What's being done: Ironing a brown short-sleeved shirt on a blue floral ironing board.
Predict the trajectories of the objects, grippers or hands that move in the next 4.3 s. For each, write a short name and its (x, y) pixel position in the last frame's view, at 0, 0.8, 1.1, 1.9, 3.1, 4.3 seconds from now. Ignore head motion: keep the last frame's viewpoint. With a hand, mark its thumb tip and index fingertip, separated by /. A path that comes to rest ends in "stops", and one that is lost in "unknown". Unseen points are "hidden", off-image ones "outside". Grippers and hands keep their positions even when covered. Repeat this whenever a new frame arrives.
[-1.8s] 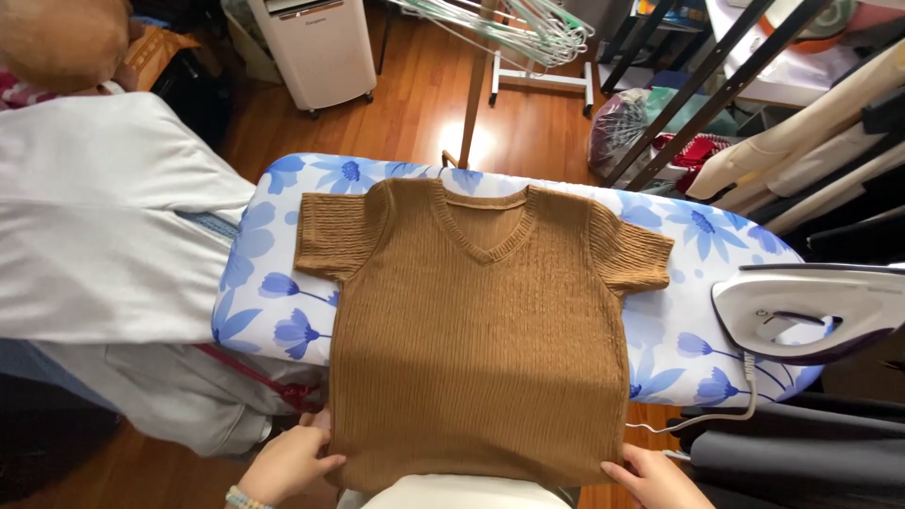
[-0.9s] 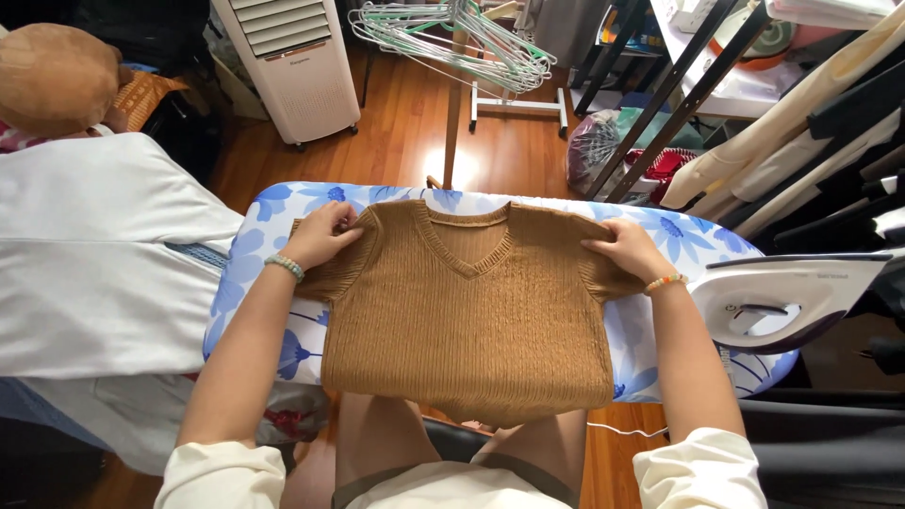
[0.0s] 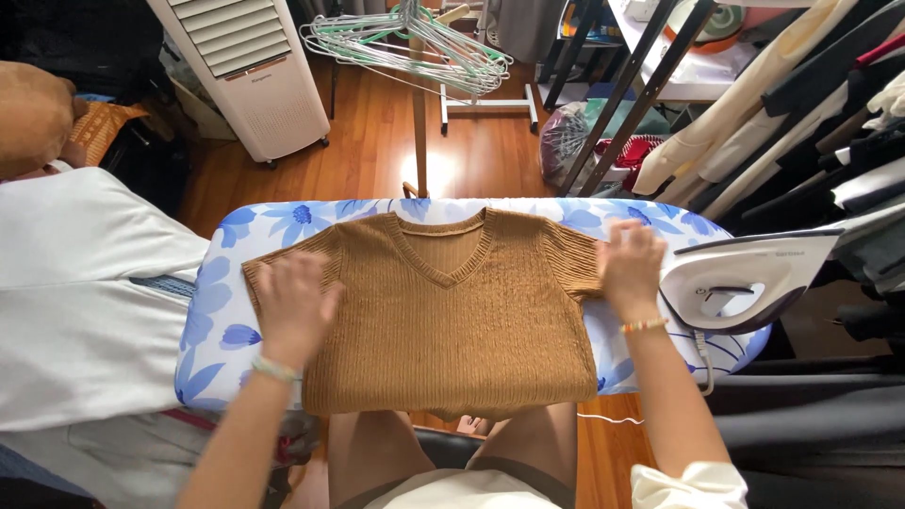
white and purple iron: (738, 280) (738, 280) (738, 280) (612, 312) (620, 286) (661, 289)
left hand: (340, 288)/(321, 261) (379, 345)/(372, 320) stops
right hand: (601, 246)/(621, 227) (607, 312)/(609, 307) (742, 316)/(776, 333) (585, 283)/(621, 290) (596, 270)/(608, 252) (640, 257)/(684, 249)

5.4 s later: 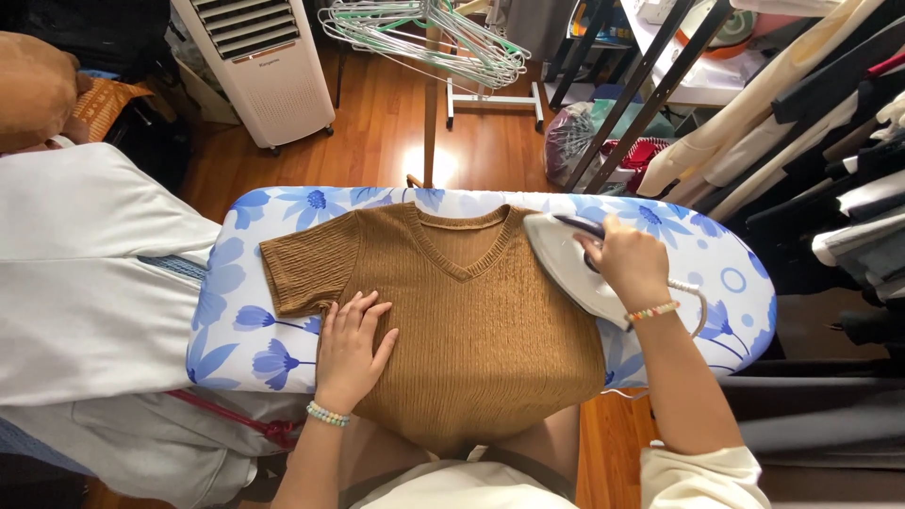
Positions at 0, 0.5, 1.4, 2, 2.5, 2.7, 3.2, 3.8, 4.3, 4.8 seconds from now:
white and purple iron: (583, 266) (583, 256) (534, 303) (447, 297) (414, 263) (417, 269) (416, 285) (388, 332) (375, 267) (342, 267)
left hand: (396, 330)/(388, 307) (396, 329)/(388, 308) (334, 289)/(326, 261) (316, 277)/(308, 248) (297, 288)/(285, 258) (296, 287)/(284, 258) (294, 289)/(282, 260) (290, 291)/(281, 260) (289, 295)/(279, 261) (276, 296)/(263, 260)
right hand: (576, 242)/(610, 241) (575, 228)/(612, 230) (531, 303)/(553, 278) (433, 291)/(458, 267) (399, 258)/(422, 233) (407, 260)/(427, 236) (401, 282)/(426, 257) (376, 341)/(392, 302) (352, 260)/(379, 234) (328, 268)/(342, 234)

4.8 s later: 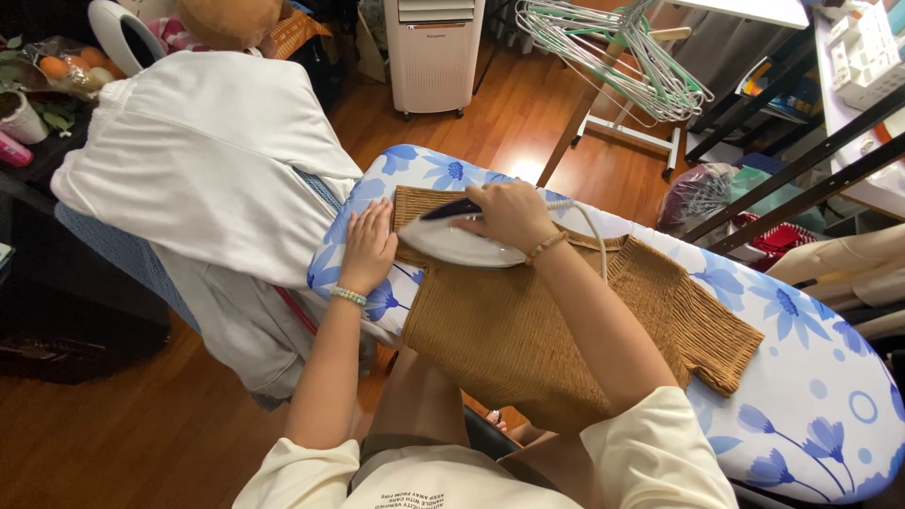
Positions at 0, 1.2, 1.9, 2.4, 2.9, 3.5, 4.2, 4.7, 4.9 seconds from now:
white and purple iron: (467, 232) (504, 279) (533, 237) (539, 381) (883, 366) outside outside (902, 427) (902, 427)
left hand: (393, 237)/(394, 202) (394, 243)/(406, 210) (391, 243)/(405, 210) (392, 241)/(406, 208) (395, 239)/(406, 208) (393, 240)/(404, 210) (417, 283)/(404, 258) (462, 299)/(454, 254) (468, 257)/(460, 218)
right hand: (456, 228)/(478, 203) (495, 260)/(527, 257) (526, 213)/(554, 212) (531, 393)/(552, 367) outside outside (850, 460)/outside (650, 377)/(665, 340) (671, 323)/(678, 295)

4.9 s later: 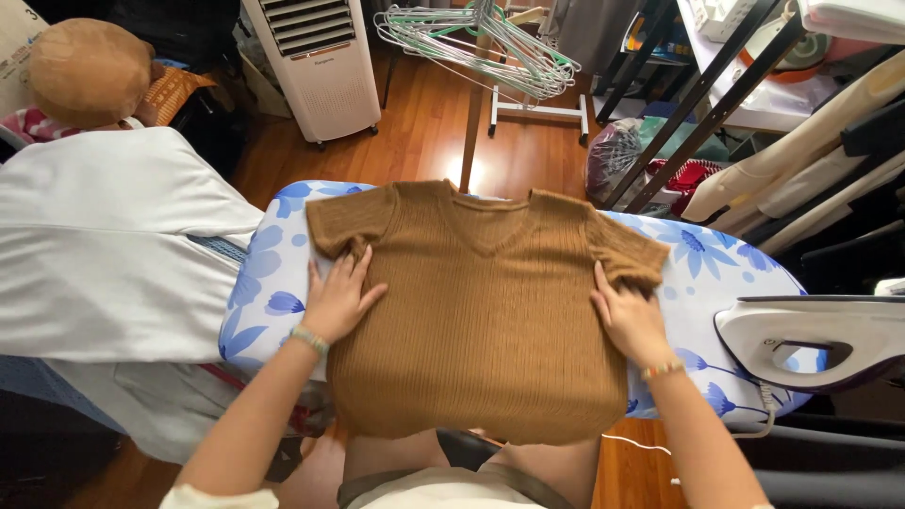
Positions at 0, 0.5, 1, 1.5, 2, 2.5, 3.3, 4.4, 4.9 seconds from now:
brown short-sleeved shirt: (481, 308) (481, 286) (480, 284) (472, 285) stops
white and purple iron: (812, 339) (812, 339) (812, 339) (812, 339) (812, 339) (806, 333) (433, 260) (441, 217) (436, 277)
left hand: (385, 284)/(369, 247) (396, 211)/(375, 188) (382, 231)/(359, 214) (333, 334)/(331, 348) (337, 358)/(316, 344) (365, 308)/(355, 280) (364, 305)/(357, 278) (356, 305)/(355, 279) (346, 307)/(349, 273)
right hand: (595, 293)/(595, 265) (591, 217)/(594, 196) (605, 242)/(621, 250) (599, 374)/(611, 373) (654, 390)/(656, 401) (822, 350)/(855, 363) (412, 255)/(445, 233) (415, 200)/(446, 189) (416, 276)/(446, 250)

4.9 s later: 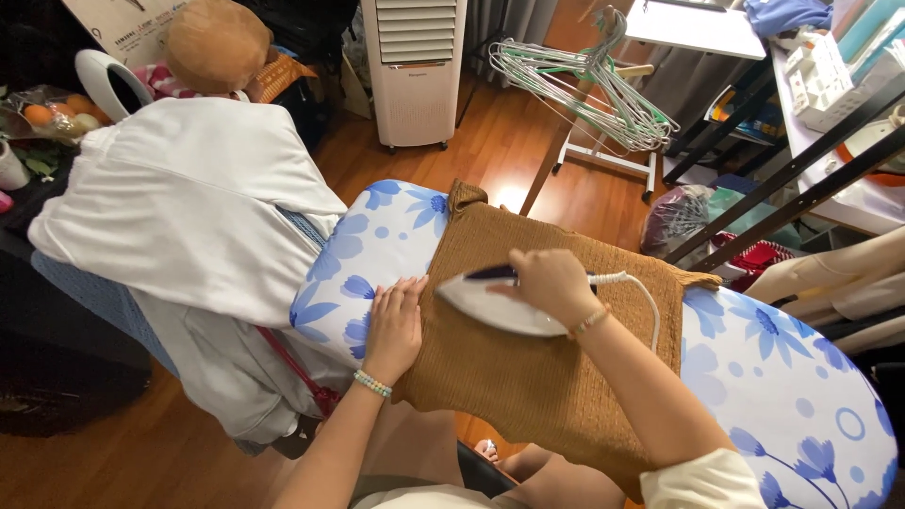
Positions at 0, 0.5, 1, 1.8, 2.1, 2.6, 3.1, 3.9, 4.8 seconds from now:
white and purple iron: (509, 300) (535, 290) (592, 268) (581, 333) (621, 267) (614, 361) (632, 310) (623, 395) (577, 250)
right hand: (492, 294)/(524, 276) (518, 286)/(551, 268) (573, 248)/(612, 244) (573, 306)/(599, 309) (615, 231)/(644, 243) (615, 338)/(643, 346) (627, 275)/(659, 287) (622, 381)/(651, 388) (567, 210)/(598, 225)

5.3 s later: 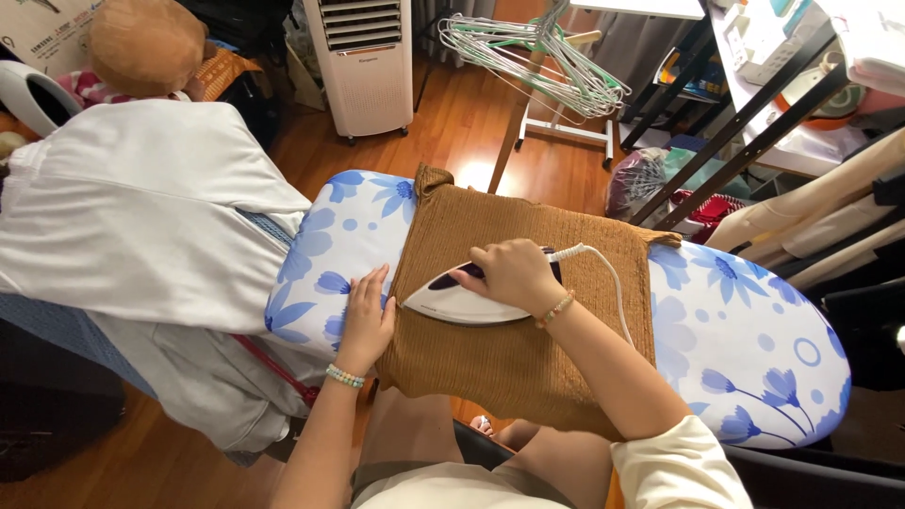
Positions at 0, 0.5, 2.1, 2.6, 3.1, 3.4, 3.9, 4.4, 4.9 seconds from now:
white and purple iron: (475, 291) (480, 227) (589, 320) (592, 322) (588, 326) (590, 333) (591, 347) (819, 345) (822, 368)
right hand: (458, 278)/(486, 270) (460, 191)/(490, 204) (577, 289)/(613, 305) (582, 291)/(616, 304) (579, 299)/(615, 309) (582, 307)/(617, 317) (599, 329)/(634, 345) outside/(850, 387) (877, 429)/(879, 393)

